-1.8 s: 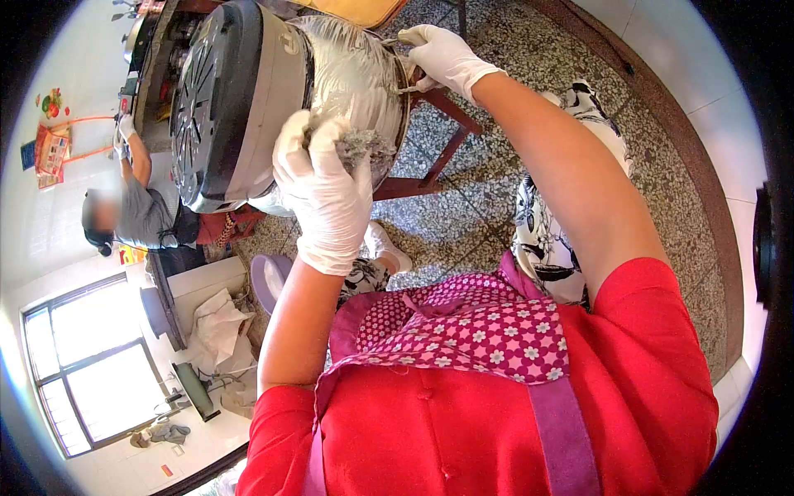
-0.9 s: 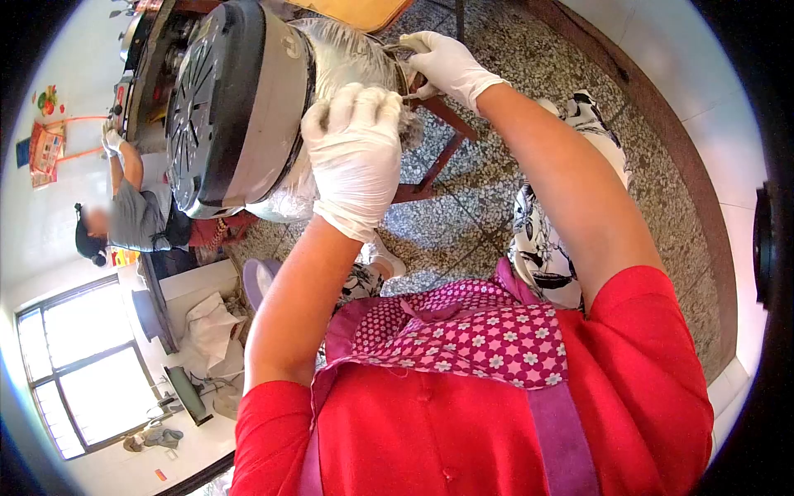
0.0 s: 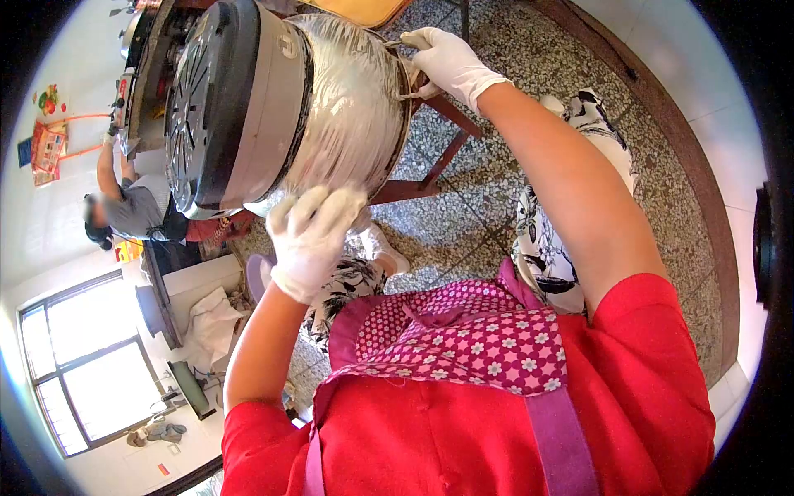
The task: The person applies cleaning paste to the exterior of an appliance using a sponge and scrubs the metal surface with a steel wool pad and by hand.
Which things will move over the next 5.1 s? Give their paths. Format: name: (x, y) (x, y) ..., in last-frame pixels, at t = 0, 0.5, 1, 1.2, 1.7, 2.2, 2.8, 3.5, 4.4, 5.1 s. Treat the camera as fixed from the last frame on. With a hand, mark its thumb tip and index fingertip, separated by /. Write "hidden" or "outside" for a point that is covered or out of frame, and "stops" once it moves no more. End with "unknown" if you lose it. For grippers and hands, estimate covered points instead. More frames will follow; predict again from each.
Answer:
steel electric cooker with black base: (288, 109) (287, 109) (281, 113) (282, 111) (277, 112) (285, 122) (293, 125) (309, 124) (312, 82) (323, 57)
steel wool pad: (333, 198) (342, 201) (332, 148) (331, 219) (325, 184) (352, 161) (321, 195) (307, 211) (319, 194) (286, 197)
left hand: (344, 214)/(359, 196) (350, 226)/(367, 202) (368, 194)/(385, 172) (313, 233)/(331, 216) (326, 208)/(334, 184) (358, 201)/(363, 168) (329, 220)/(317, 190) (328, 220)/(292, 208) (359, 213)/(298, 204) (318, 213)/(268, 213)

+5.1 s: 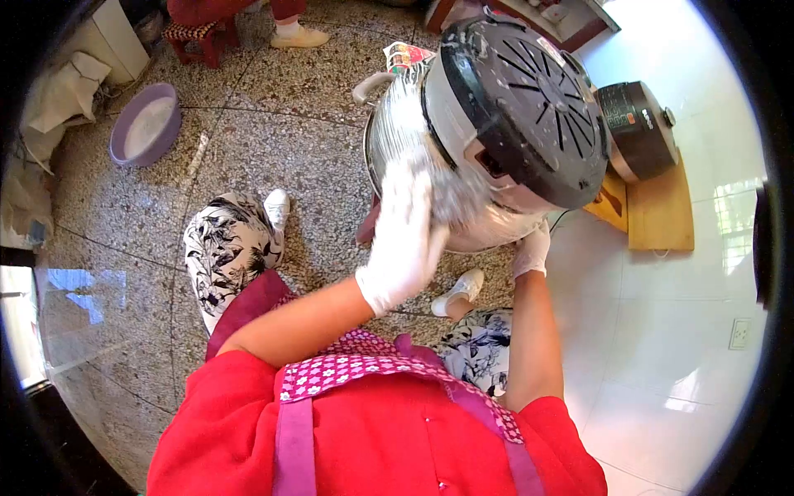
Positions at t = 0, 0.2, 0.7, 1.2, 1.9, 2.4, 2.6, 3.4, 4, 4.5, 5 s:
steel electric cooker with black base: (490, 130) (491, 129) (489, 132) (491, 135) (423, 121) (430, 125) (424, 125) (439, 129) (442, 117) stops
steel wool pad: (454, 196) (443, 176) (405, 154) (388, 76) (431, 191) (403, 72) (394, 168) (385, 83) (465, 57) (423, 59) (388, 84)
left hand: (440, 227)/(423, 174) (440, 189)/(414, 132) (407, 193)/(385, 147) (377, 91)/(393, 82) (436, 236)/(403, 174) (381, 81)/(393, 78) (408, 189)/(380, 146) (386, 106)/(389, 89) (456, 57)/(459, 70) (413, 82)/(418, 81) (385, 107)/(390, 89)
right hand: (527, 216)/(530, 203) (528, 220)/(531, 204) (528, 218)/(527, 209) (526, 218)/(528, 210) (467, 112)/(494, 25) (464, 151)/(477, 59) (467, 152)/(478, 58) (492, 153)/(485, 59) (476, 164)/(484, 69) (482, 163)/(484, 67) (479, 157)/(482, 64)

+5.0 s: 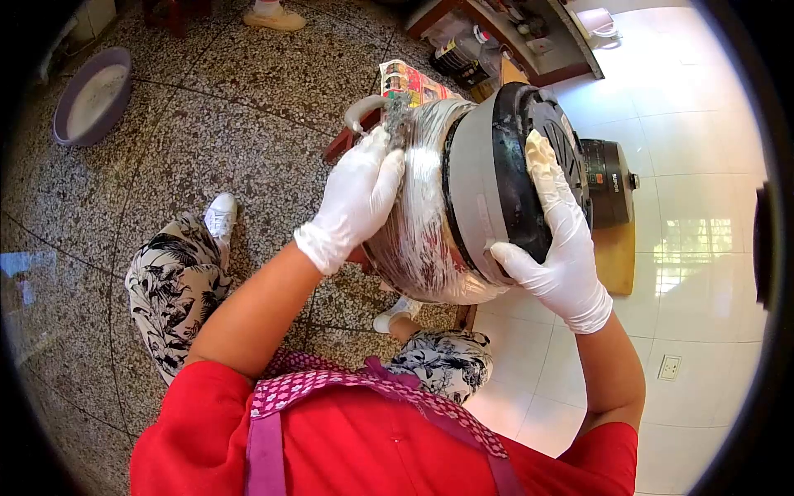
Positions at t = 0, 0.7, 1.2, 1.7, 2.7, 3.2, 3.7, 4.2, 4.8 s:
steel wool pad: (398, 122) (409, 226) (407, 120) (409, 99) (460, 248) (429, 114) (431, 92) (447, 194) (447, 183)
left hand: (393, 150)/(396, 125) (420, 283)/(386, 224) (404, 158)/(403, 131) (416, 123)/(404, 109) (445, 299)/(434, 237) (432, 161)/(421, 122) (423, 129)/(423, 113) (436, 240)/(433, 178) (435, 228)/(426, 165)
right hand: (497, 243)/(527, 150) (495, 239)/(527, 144) (500, 232)/(534, 141) (495, 229)/(529, 135) (499, 225)/(533, 135) (498, 220)/(532, 132) (496, 220)/(531, 131) (507, 216)/(533, 133) (499, 218)/(535, 129)

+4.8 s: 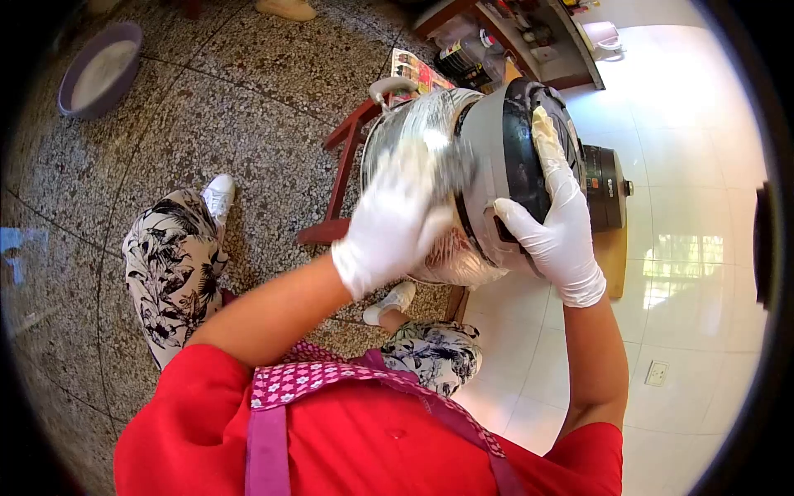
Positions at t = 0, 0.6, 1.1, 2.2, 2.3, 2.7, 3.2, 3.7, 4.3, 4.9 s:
steel electric cooker with black base: (471, 180) (470, 175) hidden (481, 183) (483, 187) (488, 184) (482, 190) (490, 193) (490, 193) (484, 208)
steel wool pad: (452, 167) (451, 160) (413, 223) (421, 138) (413, 92) (445, 188) (457, 260) (414, 314) (477, 322) (402, 207)
left hand: (438, 210)/(433, 149) (438, 208)/(437, 148) (430, 251)/(393, 204) (432, 174)/(432, 138) (412, 136)/(418, 132) (442, 220)/(441, 160) (417, 263)/(456, 247) (426, 282)/(442, 271) (516, 302)/(510, 290) (565, 249)/(566, 231)

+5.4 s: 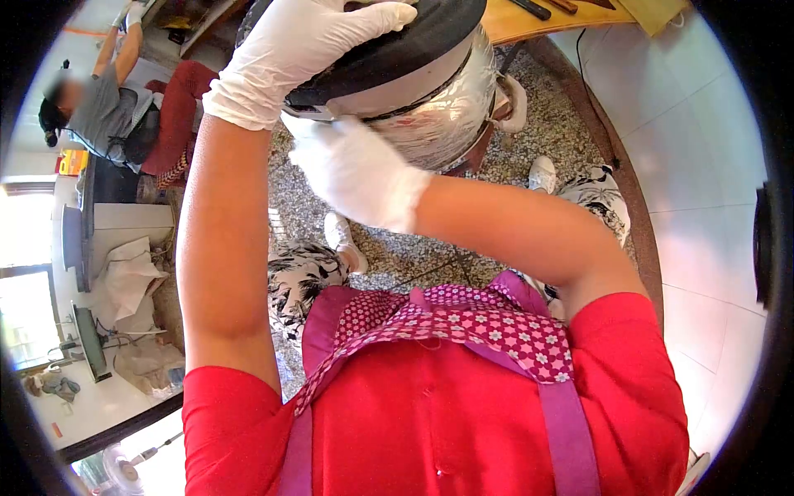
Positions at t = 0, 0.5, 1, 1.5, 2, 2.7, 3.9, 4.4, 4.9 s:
steel electric cooker with black base: (382, 77) (380, 81) (389, 85) (395, 53) (403, 41) (411, 46) (415, 48) (417, 56) (414, 54)
steel wool pad: (344, 148) (377, 137) (498, 94) (468, 97) (467, 101) (478, 89) (443, 112) (494, 42) (435, 152)
left hand: (403, 15)/(402, 2) (411, 16)/(408, 3) (402, 19)/(401, 6) (394, 20)/(399, 1) (399, 28)/(407, 4) (388, 26)/(400, 6) (397, 21)/(404, 2) (408, 22)/(412, 4) (395, 19)/(397, 1)
right hand: (320, 175)/(316, 163) (378, 161)/(363, 146) (505, 102)/(503, 102) (464, 109)/(470, 86) (467, 110)/(479, 75) (478, 92)/(498, 63) (415, 146)/(426, 106) (491, 65)/(481, 43) (393, 196)/(368, 176)

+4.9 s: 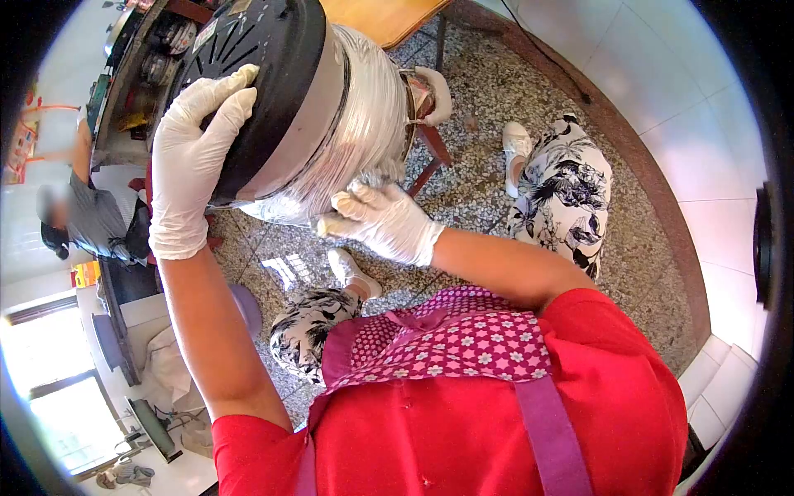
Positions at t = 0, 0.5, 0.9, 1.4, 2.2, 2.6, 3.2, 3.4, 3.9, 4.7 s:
steel electric cooker with black base: (295, 109) (278, 130) (257, 153) (252, 153) (267, 127) (285, 113) (283, 98) (292, 73) (298, 92) (311, 98)
steel wool pad: (378, 176) (278, 198) (291, 206) (345, 157) (430, 93) (425, 97) (446, 149) (453, 155) (382, 219) (418, 216)
left hand: (249, 98)/(249, 75) (253, 96)/(252, 73) (265, 94)/(263, 71) (250, 96)/(253, 77) (149, 139)/(139, 117) (262, 198)/(274, 178) (226, 173)/(236, 152) (225, 134)/(237, 115) (221, 151)/(228, 128) (348, 236)/(319, 204)
right hand: (355, 232)/(322, 226) (302, 244)/(269, 234) (338, 227)/(314, 222) (281, 251)/(272, 236) (434, 86)/(411, 66) (434, 106)/(434, 105) (442, 166)/(432, 144) (446, 177)/(437, 150) (375, 238)/(378, 212) (421, 207)/(418, 181)

